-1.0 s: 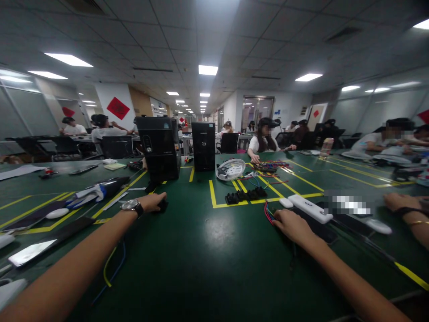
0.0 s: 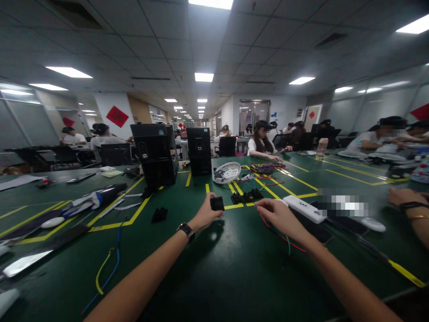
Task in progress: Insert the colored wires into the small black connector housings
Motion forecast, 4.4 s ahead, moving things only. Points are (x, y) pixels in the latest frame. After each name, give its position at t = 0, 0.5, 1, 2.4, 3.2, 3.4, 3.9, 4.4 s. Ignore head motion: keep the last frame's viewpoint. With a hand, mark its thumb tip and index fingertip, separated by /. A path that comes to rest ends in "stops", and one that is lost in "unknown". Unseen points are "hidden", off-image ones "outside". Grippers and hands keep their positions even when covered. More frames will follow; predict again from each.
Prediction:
black connector housing: (217, 204) (184, 217) (185, 219) (183, 219) (181, 219) stops
blue wire: (268, 217) (193, 224) (192, 230) (188, 229) (187, 234) (187, 232) (188, 230) (188, 227)
left hand: (224, 212)/(218, 199) (188, 222)/(183, 211) (184, 218)/(184, 212) (187, 220)/(183, 211) (187, 220)/(184, 216) (187, 218)/(185, 215) stops
right hand: (258, 208)/(255, 208) (194, 222)/(195, 225) (193, 230)/(195, 232) (186, 235)/(187, 235) (186, 238)/(183, 248) (188, 236)/(185, 245) (190, 232)/(186, 243) (190, 230)/(186, 241)

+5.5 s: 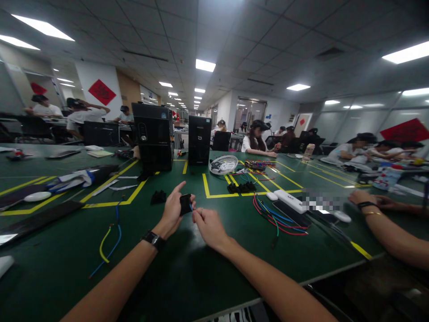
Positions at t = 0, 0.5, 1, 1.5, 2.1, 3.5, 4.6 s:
black connector housing: (186, 204) (185, 204) (184, 204) (185, 204) (184, 205) (186, 201) (171, 197)
blue wire: (192, 208) (191, 210) (190, 209) (193, 208) (190, 211) (201, 231) (107, 256)
left hand: (185, 194)/(185, 183) (183, 194)/(183, 183) (183, 194)/(182, 182) (182, 194)/(182, 183) (180, 194)/(182, 184) (186, 203)/(191, 194) (232, 192)/(229, 182)
right hand: (194, 213)/(193, 225) (192, 213)/(191, 225) (193, 213)/(191, 225) (195, 211)/(193, 223) (192, 213)/(190, 225) (195, 217)/(189, 217) (276, 235)/(271, 240)

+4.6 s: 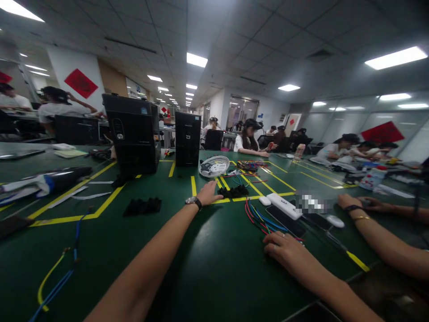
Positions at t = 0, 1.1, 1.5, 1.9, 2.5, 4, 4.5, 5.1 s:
black connector housing: (223, 192) (197, 225) (177, 211) (173, 204) (174, 206) (166, 212) (162, 212) (164, 207)
green wire: (263, 224) (260, 187) (215, 248) (196, 249) (199, 199) (185, 231) (186, 232) (179, 223)
left hand: (223, 197)/(220, 186) (204, 237)/(197, 215) (187, 219)/(176, 202) (178, 212)/(172, 196) (179, 212)/(173, 196) (170, 207)/(167, 203) (172, 206)/(161, 201) (172, 205)/(165, 199)
right hand: (271, 250)/(265, 254) (255, 174)/(253, 174) (192, 200)/(194, 206) (185, 203)/(185, 209) (192, 203)/(195, 206) (173, 223)/(180, 212) (170, 225)/(180, 227) (169, 226)/(170, 238)

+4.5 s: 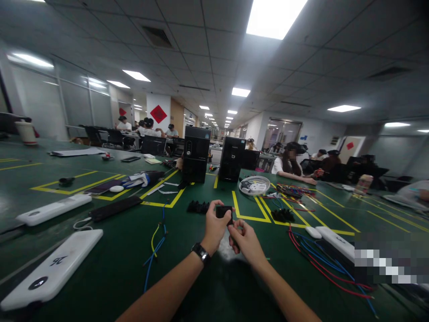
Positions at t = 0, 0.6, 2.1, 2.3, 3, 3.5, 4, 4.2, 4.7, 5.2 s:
black connector housing: (224, 214) (223, 211) (223, 216) (221, 215) (221, 218) (224, 227) (229, 229) (231, 229) (219, 207) (215, 208)
green wire: (235, 238) (229, 229) (231, 224) (244, 244) (245, 251) (246, 240) (250, 240) (257, 232) (246, 239) (238, 249)
left hand: (232, 211)/(223, 205) (230, 211)/(225, 205) (223, 205)/(224, 201) (222, 204)/(223, 200) (221, 206)/(221, 201) (225, 212)/(228, 216) (232, 212)/(235, 214) (238, 231)/(238, 222) (225, 211)/(224, 207) (245, 235)/(244, 225)
right hand: (229, 225)/(234, 230) (228, 226)/(226, 237) (232, 224)/(232, 238) (231, 224)/(232, 239) (229, 227)/(228, 241) (238, 222)/(234, 231) (244, 221)/(242, 217) (253, 213)/(252, 210) (241, 221)/(241, 214) (240, 215)/(237, 215)

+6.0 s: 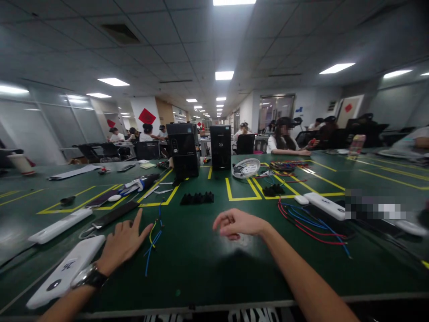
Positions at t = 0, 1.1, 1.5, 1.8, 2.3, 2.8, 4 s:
black connector housing: (268, 191) (268, 191) (273, 190) (247, 199) (204, 211) (199, 207) (197, 205)
blue wire: (328, 230) (321, 215) (318, 210) (309, 210) (241, 206) (213, 227) (215, 224)
left hand: (150, 225)/(141, 211) (241, 195)/(239, 184) (276, 197)/(271, 190) (254, 208)/(249, 195) (214, 217)/(209, 203) (207, 207)/(203, 200) (205, 205)/(205, 199)
right hand: (223, 233)/(216, 231) (295, 198)/(290, 198) (287, 188)/(283, 184) (279, 188)/(275, 187) (238, 191)/(240, 195) (216, 212)/(216, 215) (210, 219)/(209, 220)

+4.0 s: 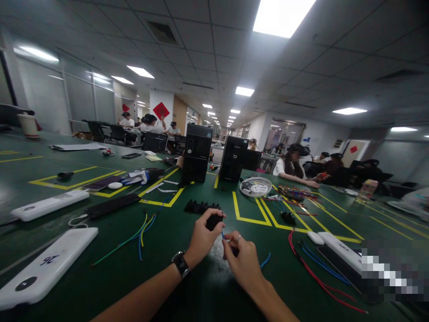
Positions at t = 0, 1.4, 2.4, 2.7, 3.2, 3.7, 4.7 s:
black connector housing: (214, 222) (215, 218) (210, 223) (208, 223) (196, 206) (223, 233) (227, 212)
blue wire: (248, 259) (259, 271) (255, 262) (254, 266) (248, 265) (252, 245) hidden
left hand: (222, 223)/(222, 216) (223, 221)/(212, 196) (213, 210)/(218, 213) (210, 210)/(215, 215) (196, 197)/(201, 198) (217, 215)/(218, 215) (210, 210)/(210, 202)
right hand: (225, 241)/(222, 242) (220, 236)/(214, 244) (220, 227)/(217, 240) (219, 228)/(216, 243) (225, 224)/(222, 238) (222, 242)/(224, 224) (229, 201)/(229, 199)

